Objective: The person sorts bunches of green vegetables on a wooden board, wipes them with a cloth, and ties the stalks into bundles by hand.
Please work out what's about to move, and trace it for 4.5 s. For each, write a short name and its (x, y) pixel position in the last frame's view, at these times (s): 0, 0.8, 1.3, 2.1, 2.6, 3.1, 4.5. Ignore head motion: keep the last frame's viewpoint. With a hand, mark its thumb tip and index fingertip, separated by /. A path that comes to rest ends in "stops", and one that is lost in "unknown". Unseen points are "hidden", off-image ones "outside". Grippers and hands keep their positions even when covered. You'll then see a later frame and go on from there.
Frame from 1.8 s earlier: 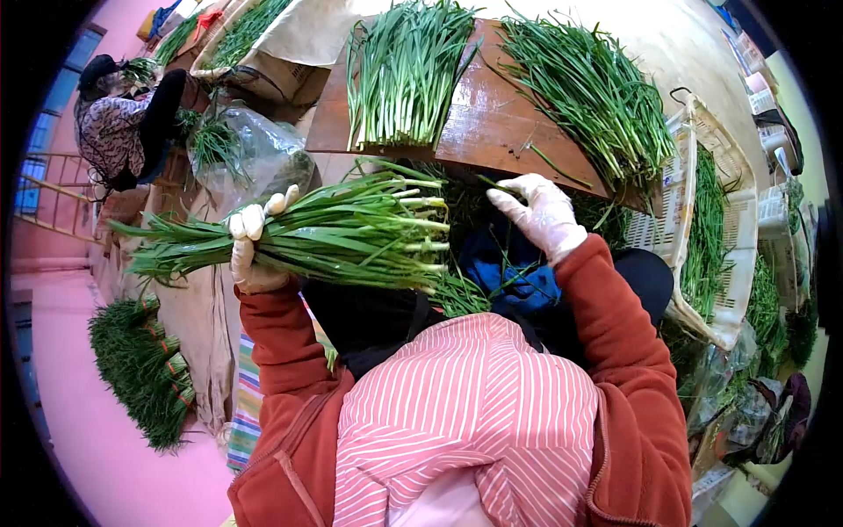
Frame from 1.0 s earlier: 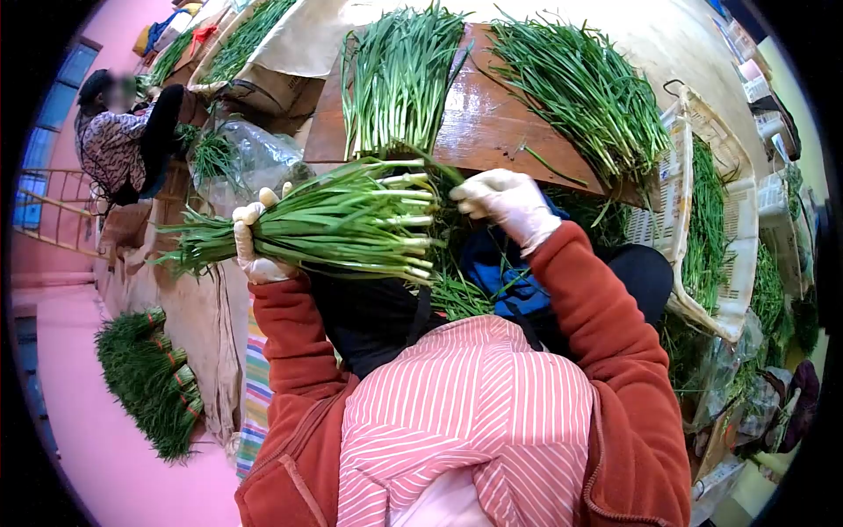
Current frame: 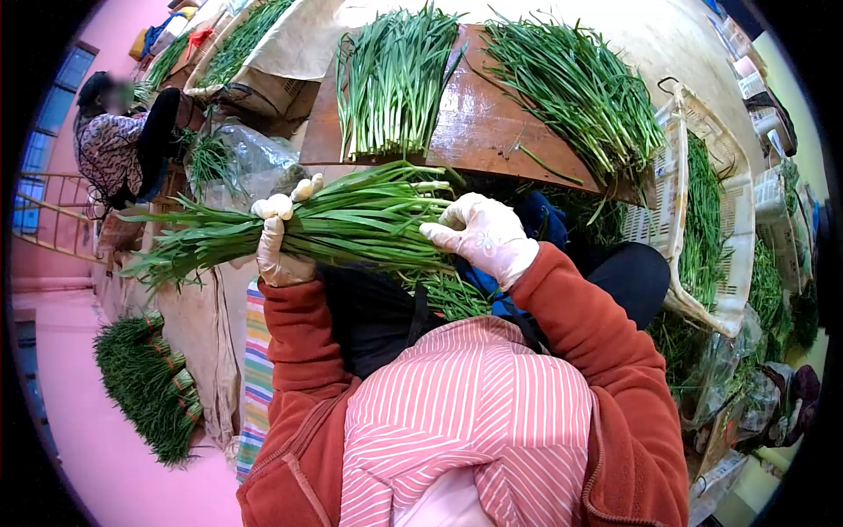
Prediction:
bunch of green chives: (336, 224) (300, 225) (310, 231) (344, 230) (338, 235) (343, 247) (316, 215)
left hand: (274, 222)/(270, 216) (215, 241)/(224, 229) (236, 226)/(235, 230) (284, 228)/(283, 213) (256, 228)/(274, 212) (242, 229)/(261, 218) (233, 209)/(240, 201)
right hand: (430, 233)/(450, 232) (523, 184)/(532, 183) (454, 184)/(446, 183) (452, 175)/(450, 172) (521, 156)/(519, 152) (511, 165)/(495, 163) (526, 219)/(512, 224)

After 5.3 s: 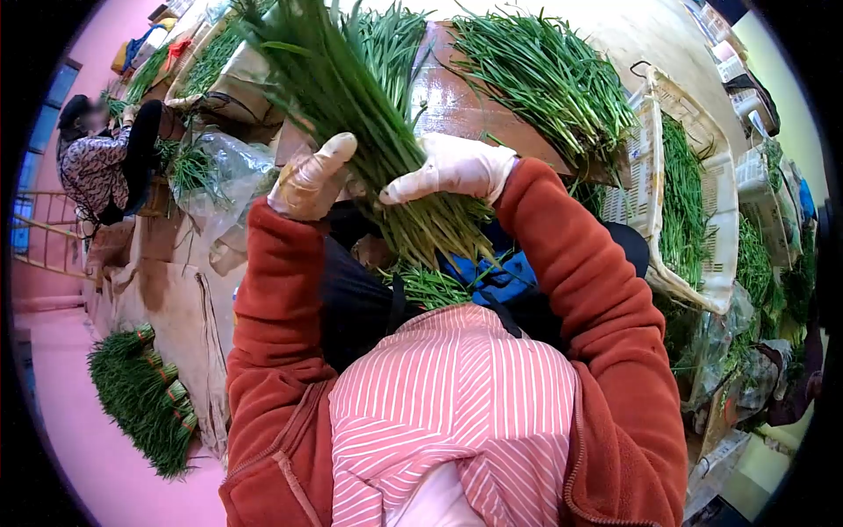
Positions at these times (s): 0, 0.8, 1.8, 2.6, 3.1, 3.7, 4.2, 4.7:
bunch of green chives: (358, 121) (306, 178) (284, 192) (318, 204) (315, 198) (327, 202) (312, 200) (317, 201)
left hand: (351, 130)/(371, 97) (259, 156)/(262, 140) (223, 185)/(218, 157) (256, 195)/(274, 154) (248, 187)/(266, 157) (269, 183)/(284, 158) (248, 184)/(270, 157) (254, 185)/(272, 157)
right hand: (389, 201)/(377, 184) (460, 174)/(447, 167) (476, 217)/(488, 224) (415, 171)/(405, 159) (450, 151)/(441, 144) (419, 182)/(412, 169) (470, 176)/(479, 139) (465, 162)/(456, 160)

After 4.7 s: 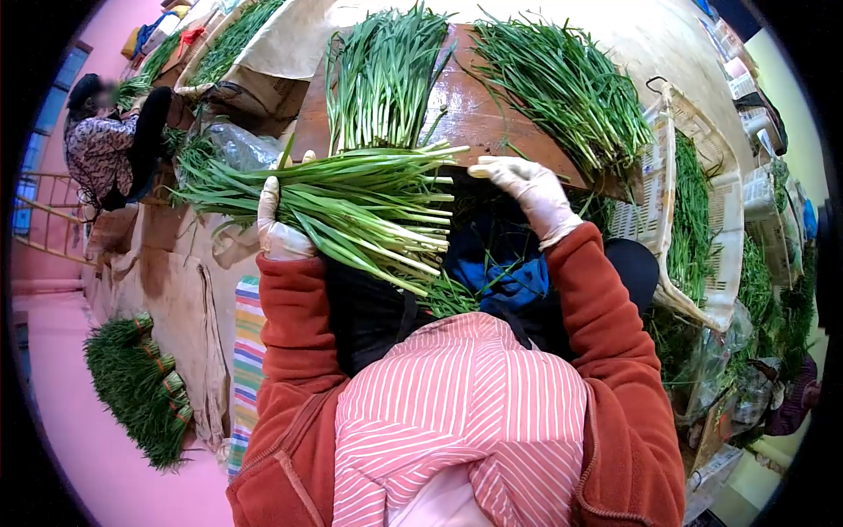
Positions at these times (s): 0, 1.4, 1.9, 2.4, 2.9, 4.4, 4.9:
bunch of green chives: (335, 202) (338, 204) (333, 205) (325, 199) (321, 186) (478, 98) (498, 95)
blue cloth: (501, 270) (501, 270) (501, 270) (501, 270) (501, 270) (526, 249) (549, 236)
left hand: (270, 182)/(289, 153) (266, 186)/(282, 151) (264, 188)/(269, 161) (250, 194)/(259, 162) (251, 177)/(266, 153) (472, 44)/(456, 30) (524, 236)/(536, 193)
right hand: (491, 173)/(480, 169) (492, 157)/(495, 147) (432, 227)/(435, 208) (462, 189)/(462, 178) (475, 207)/(469, 198) (534, 255)/(554, 266) (564, 265)/(566, 265)

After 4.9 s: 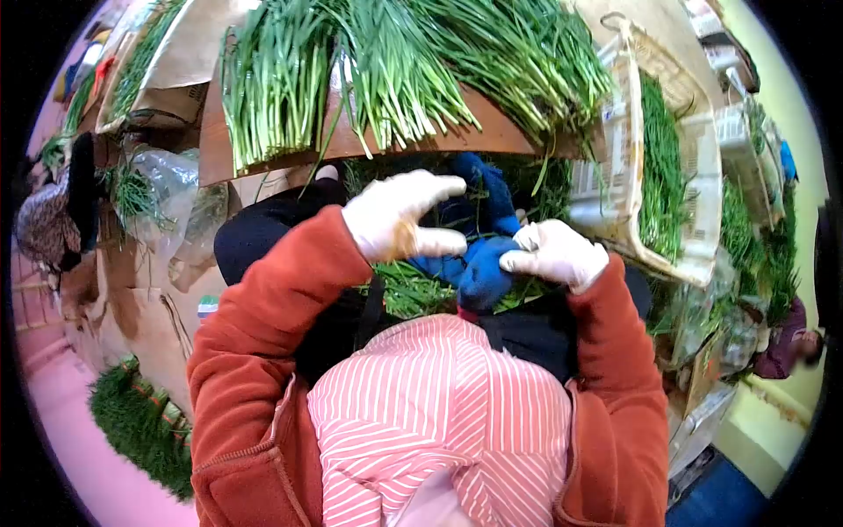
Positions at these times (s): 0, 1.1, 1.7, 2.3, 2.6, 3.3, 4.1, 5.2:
bunch of green chives: (393, 69) (368, 39) (367, 40) (374, 51) (373, 33) (389, 43) (379, 41) (398, 46)
blue cloth: (477, 250) (325, 129) (328, 142) (388, 182) (396, 121) (437, 170) (479, 209) (498, 214)
left hand: (450, 244)/(461, 185) (387, 98)/(408, 75) (380, 94)/(409, 79) (383, 97)/(410, 80) (410, 64)/(434, 49) (422, 78)/(443, 64) (483, 109)/(448, 41) (413, 83)/(429, 102)
right hand: (507, 266)/(511, 262) (407, 96)/(391, 68) (386, 130)/(380, 121) (447, 173)/(424, 161) (452, 115)/(438, 91) (489, 165)/(460, 147) (482, 203)/(472, 194) (500, 172)/(490, 140)

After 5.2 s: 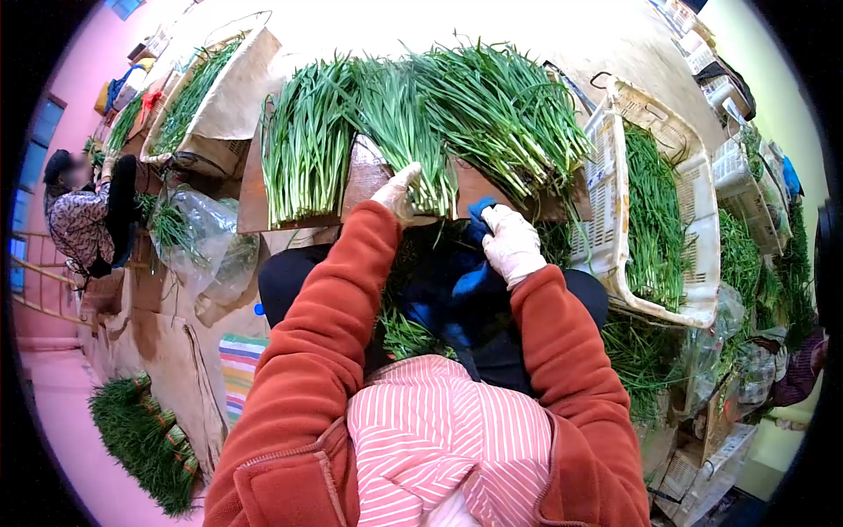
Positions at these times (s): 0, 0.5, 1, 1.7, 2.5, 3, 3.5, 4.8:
bunch of green chives: (402, 129) (395, 135) (392, 138) (393, 127) (393, 135) (374, 148) (374, 148) (372, 128)
blue cloth: (464, 263) (433, 241) (416, 266) (432, 236) (441, 267) (441, 218) (420, 273) (411, 183)
left hand: (414, 161)/(429, 177) (399, 170)/(412, 150) (393, 176)/(408, 155) (419, 163)/(436, 143) (418, 168)/(432, 153) (420, 241)/(433, 202) (413, 281)/(411, 280) (370, 181)/(388, 166)
right hand: (486, 235)/(478, 208) (446, 209)/(441, 178) (419, 261)/(406, 253) (445, 198)/(437, 175) (450, 283)/(436, 274) (464, 197)/(462, 165) (432, 291)/(432, 240) (389, 182)/(388, 175)

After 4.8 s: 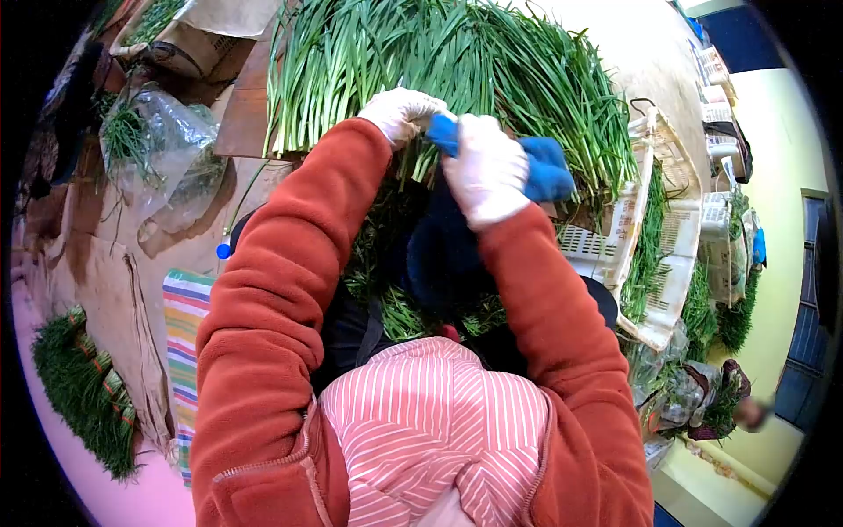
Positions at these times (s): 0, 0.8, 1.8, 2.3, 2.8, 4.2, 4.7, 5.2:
bunch of green chives: (441, 69) (461, 78) (492, 94) stops
blue cloth: (507, 165) (509, 203) (448, 268) stops
a few chive stalks: hidden hidden (443, 102) (423, 84) (424, 118) (421, 111) (431, 111) (429, 105)
left hand: (415, 127)/(447, 119) (473, 137)/(496, 127) (398, 143)/(409, 144) (425, 147)/(414, 160) (432, 153)/(446, 167) (440, 147)/(447, 149) (450, 145)/(459, 155) (446, 137)/(453, 145)
right hand: (461, 145)/(461, 136) (461, 191)/(466, 180) (535, 165)/(532, 144) (420, 189)/(435, 192) (432, 206)/(426, 220) (475, 180)/(490, 183) (470, 184)/(484, 188) (468, 153)/(469, 137)

